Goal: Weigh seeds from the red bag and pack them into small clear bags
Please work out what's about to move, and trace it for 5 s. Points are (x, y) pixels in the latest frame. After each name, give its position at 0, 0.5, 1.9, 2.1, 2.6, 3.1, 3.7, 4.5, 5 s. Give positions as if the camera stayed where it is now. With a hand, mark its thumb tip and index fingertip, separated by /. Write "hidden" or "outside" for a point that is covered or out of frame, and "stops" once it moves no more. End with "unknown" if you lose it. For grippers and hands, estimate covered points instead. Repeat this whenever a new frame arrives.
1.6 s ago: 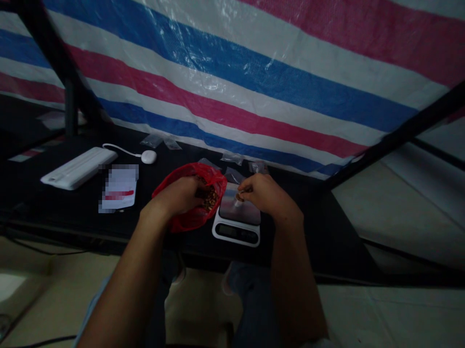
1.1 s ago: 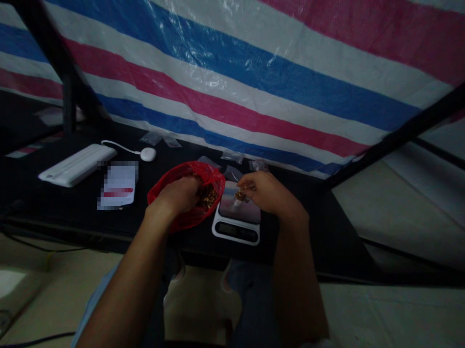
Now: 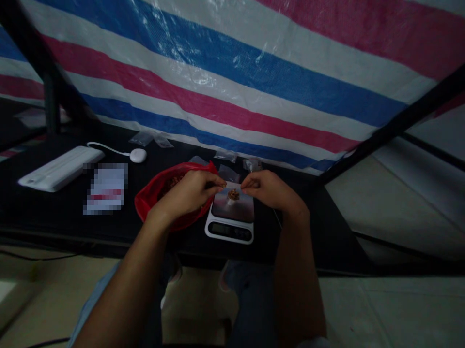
small clear measuring cup: (232, 197) (232, 197) (232, 197) (232, 197) (232, 197) (238, 194) (235, 189) (234, 179) (228, 187)
small clear zip bag: (252, 163) (252, 163) (253, 166) (252, 165) (220, 164) (219, 194) (220, 192) (209, 185) (204, 180)
left hand: (220, 188)/(227, 190) (229, 193)/(242, 195) (235, 189)/(244, 179) (236, 186)/(243, 178) (236, 169)/(229, 156) (221, 202)/(219, 188) (231, 202)/(224, 192) (222, 192)/(214, 184) (220, 186)/(208, 178)
right hand: (243, 191)/(238, 192) (240, 192)/(235, 194) (252, 175)/(254, 171) (252, 173)/(252, 171) (224, 180)/(223, 173) (234, 205)/(231, 194) (229, 199)/(223, 186) (235, 190)/(224, 175) (224, 195)/(221, 194)

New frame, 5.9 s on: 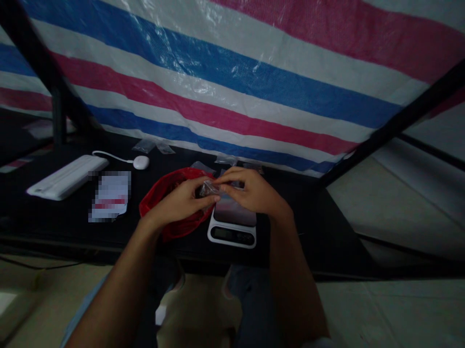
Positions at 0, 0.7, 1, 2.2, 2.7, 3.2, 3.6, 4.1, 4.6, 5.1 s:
small clear zip bag: (208, 189) (217, 184) (213, 185) (252, 170) stops
left hand: (221, 198)/(220, 193) (214, 175)/(211, 176) (215, 175)/(213, 178) unknown
right hand: (220, 188)/(212, 186) (232, 180)/(230, 184) (225, 181)/(224, 182) (214, 184)/(215, 170) (219, 168)/(207, 167) (197, 195)/(192, 194) (195, 192)/(190, 196) (220, 182)/(215, 183) (239, 191)/(235, 189) (240, 194)/(237, 193)

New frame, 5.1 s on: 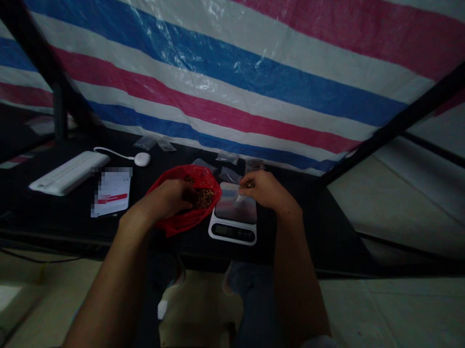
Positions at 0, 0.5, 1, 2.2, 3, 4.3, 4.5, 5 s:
left hand: (189, 203)/(196, 196) (182, 202)/(190, 198) (183, 205)/(188, 188) (187, 199)/(195, 200) (185, 198)/(195, 200) (219, 192)/(223, 192) (237, 189)/(243, 191) (242, 190)/(250, 193)
right hand: (241, 192)/(238, 190) (239, 191)/(236, 188) (233, 189)/(228, 185) (199, 196)/(195, 198) (243, 190)/(237, 191) (244, 180)/(239, 186) (254, 193)/(249, 194) (250, 189)/(248, 187)

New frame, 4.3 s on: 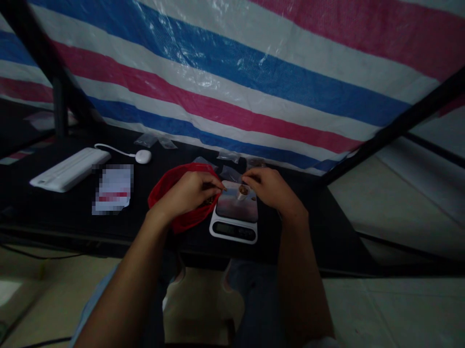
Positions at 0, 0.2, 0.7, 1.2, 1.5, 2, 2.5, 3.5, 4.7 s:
small clear zip bag: (231, 174) (231, 174) (231, 174) (231, 174) (231, 174) (231, 174) (231, 174) (231, 174) (226, 190)
left hand: (221, 191)/(225, 191) (239, 188)/(245, 190) (244, 188)/(251, 192) (247, 191)/(254, 185) (246, 192)/(255, 180) (224, 187)/(232, 182) (247, 190)/(256, 182) (229, 180)/(234, 180) (231, 193)/(234, 173)
right hand: (246, 178)/(240, 185) (255, 192)/(250, 193) (252, 188)/(250, 186) (250, 191)/(245, 191) (250, 188)/(245, 189) (255, 179)/(250, 182) (259, 177)/(254, 179) (243, 176)/(239, 174) (248, 195)/(247, 181)

